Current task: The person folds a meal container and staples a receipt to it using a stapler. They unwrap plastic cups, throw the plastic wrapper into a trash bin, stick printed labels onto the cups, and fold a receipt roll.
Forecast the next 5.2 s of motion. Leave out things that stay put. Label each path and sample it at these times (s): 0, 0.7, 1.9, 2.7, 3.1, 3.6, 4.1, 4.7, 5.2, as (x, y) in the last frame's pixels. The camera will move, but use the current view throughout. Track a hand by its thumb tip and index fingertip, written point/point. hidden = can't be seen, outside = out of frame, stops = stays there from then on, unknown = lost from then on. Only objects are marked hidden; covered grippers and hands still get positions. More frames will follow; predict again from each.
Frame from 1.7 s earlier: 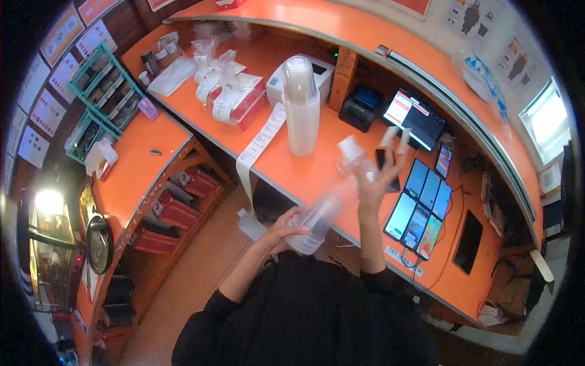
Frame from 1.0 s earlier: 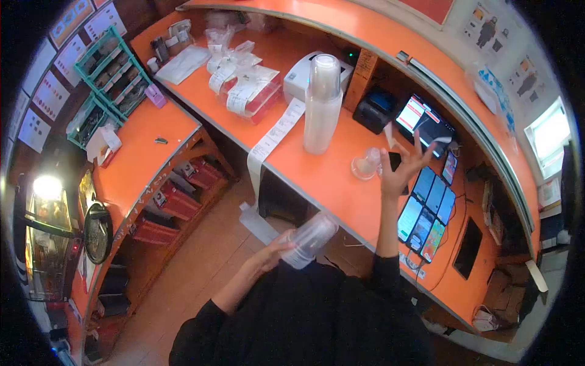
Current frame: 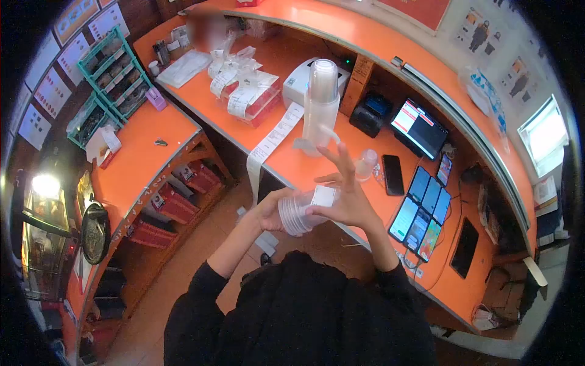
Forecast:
short stack of clear plastic cups: (303, 211) (304, 203) (290, 195) (317, 191) (290, 195) (308, 192) (302, 199) (320, 195) (308, 180)
clear plastic cup: hidden (394, 153) (362, 163) hidden hidden hidden hidden hidden hidden
left hand: (295, 189)/(315, 199) (293, 199)/(295, 194) (276, 174)/(301, 181) (305, 194)/(298, 175) (267, 189)/(284, 183) (284, 178)/(303, 181) (291, 178)/(311, 189) (313, 199)/(305, 180) (293, 187)/(300, 185)
right hand: (310, 212)/(338, 145) (397, 144)/(435, 135) (297, 200)/(308, 150) (350, 165)/(377, 148) (368, 146)/(390, 121) (346, 178)/(349, 160) (306, 204)/(310, 173) (350, 171)/(351, 175) (361, 153)/(373, 142)

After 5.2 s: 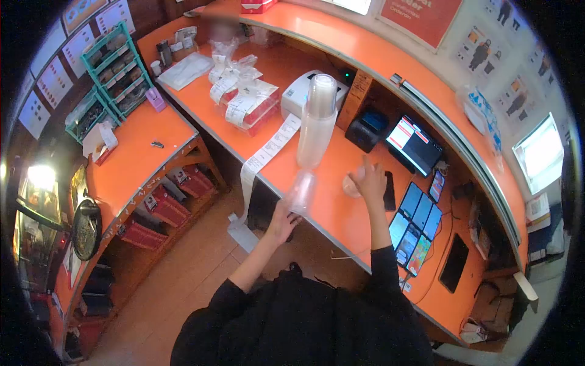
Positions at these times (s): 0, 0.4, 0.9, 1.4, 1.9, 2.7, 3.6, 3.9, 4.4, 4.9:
short stack of clear plastic cups: (301, 193) (324, 194) (320, 191) stops
long strip of printed labels: (250, 168) (250, 168) (252, 181) (229, 184) (219, 207) (204, 207) (200, 212) (202, 211) (214, 209) (203, 220)
white sticker label: hidden hidden hidden hidden hidden hidden hidden hidden (224, 197) (226, 185)
left hand: (286, 199)/(293, 197) (331, 211)/(317, 182) (250, 189)/(245, 177) (234, 157)/(249, 160) (222, 211)/(245, 221) (207, 188)/(225, 194) (210, 187)/(223, 192) (213, 188)/(229, 192) (213, 183)/(230, 186) (207, 194)/(218, 194)
right hand: (355, 168)/(367, 158) (334, 179)/(341, 166) (280, 205)/(283, 196) (230, 239)/(233, 234) (243, 201)/(252, 199) (219, 206)/(220, 194) (217, 211)/(211, 197) (220, 215)/(213, 206) (219, 228)/(223, 205) (216, 218)/(225, 189)

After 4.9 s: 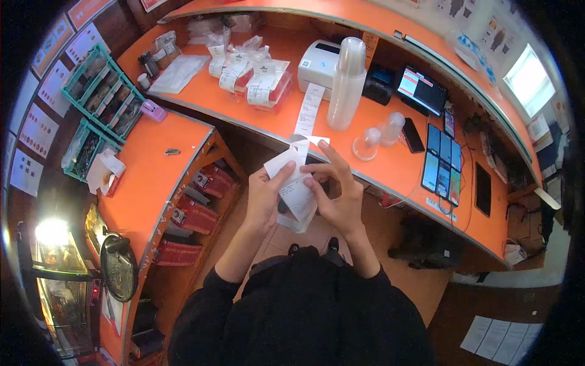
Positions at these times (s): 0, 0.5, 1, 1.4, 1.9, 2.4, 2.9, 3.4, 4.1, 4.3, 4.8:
short stack of clear plastic cups: (367, 144) (367, 144) (367, 144) (367, 144) (366, 143) (345, 141) (374, 148) (375, 160) (374, 163) (341, 164) (345, 163)
long strip of printed labels: (296, 188) (294, 180) (295, 183) (292, 178) (290, 142) stops
clear plastic cup: hidden hidden hidden hidden hidden hidden hidden hidden hidden (416, 130) (403, 125)
white sticker label: (318, 141) (310, 156) (304, 171) (302, 192) (369, 102) (412, 113) (428, 120) (408, 109) (409, 123) (444, 110) (405, 99)
white sticker label: hidden hidden hidden (289, 199) (338, 153) (374, 119) (398, 151) (390, 166) (390, 159) (418, 131) hidden
left hand: (290, 161)/(296, 160) (296, 167)/(300, 163) (299, 172)/(303, 157) (290, 175)/(298, 174) (274, 205)/(265, 205) (361, 152)/(334, 122) (358, 140)/(353, 128) (356, 161)/(355, 143) (381, 181)/(352, 147) (343, 172)/(323, 154) (333, 165)/(327, 157)
right hand: (309, 181)/(323, 143) (310, 184)/(311, 163) (312, 192)/(304, 176) (304, 210)/(300, 194) (364, 139)/(372, 109) (380, 144)/(418, 122) (388, 156)/(419, 111) (392, 147)/(415, 118) (403, 140)/(418, 125) (427, 121)/(447, 115) (394, 116)/(412, 102)

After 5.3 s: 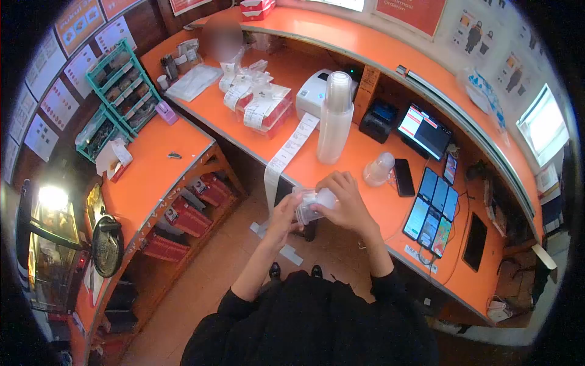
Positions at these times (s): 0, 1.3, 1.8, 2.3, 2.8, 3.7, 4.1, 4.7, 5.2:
short stack of clear plastic cups: (311, 206) (327, 189) (340, 181) stops
long strip of printed labels: (273, 169) (273, 169) (273, 174) (276, 209) (253, 210) (248, 234) (252, 251) (239, 272) (247, 256)
white sticker label: hidden hidden hidden hidden hidden hidden hidden (240, 254) (223, 283)
left hand: (299, 196)/(305, 194) (331, 204)/(316, 187) (293, 184)/(269, 173) (266, 232)/(274, 227) (244, 161)/(262, 167) (237, 165)/(272, 166) (244, 203)/(279, 215) (249, 252)/(261, 255) (247, 234)/(258, 238)
right hand: (314, 208)/(320, 189) (376, 161)/(392, 145) (375, 228)/(380, 221) (258, 235)/(267, 223) (250, 270)/(255, 263) (267, 282)/(254, 270) (259, 281)/(267, 266) (253, 279)/(254, 266) (241, 293)/(238, 290)

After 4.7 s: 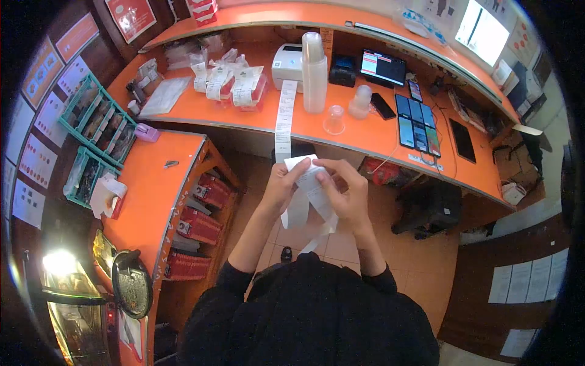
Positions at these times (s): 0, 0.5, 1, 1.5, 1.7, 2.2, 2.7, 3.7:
long strip of printed labels: (306, 178) (299, 176) (289, 176) (286, 175) (286, 176) (286, 175) (279, 172) (266, 164)
white sticker label: (300, 164) (299, 191) (340, 121) (327, 114) (300, 131) (304, 121) (317, 147) (299, 118)
left hand: (306, 161)/(314, 164) (293, 156)/(302, 158) (284, 154)/(294, 159) (285, 156)/(292, 161) (286, 156)/(292, 161) (282, 154)/(290, 159) (269, 154)/(283, 156) (271, 155)/(278, 161)
right hand: (321, 176)/(319, 162) (317, 195)/(317, 185) (304, 175)/(335, 135) (298, 163)/(317, 128) (303, 162)/(309, 135) (299, 166)/(308, 140) (291, 182)/(312, 146) (282, 160)/(292, 127)

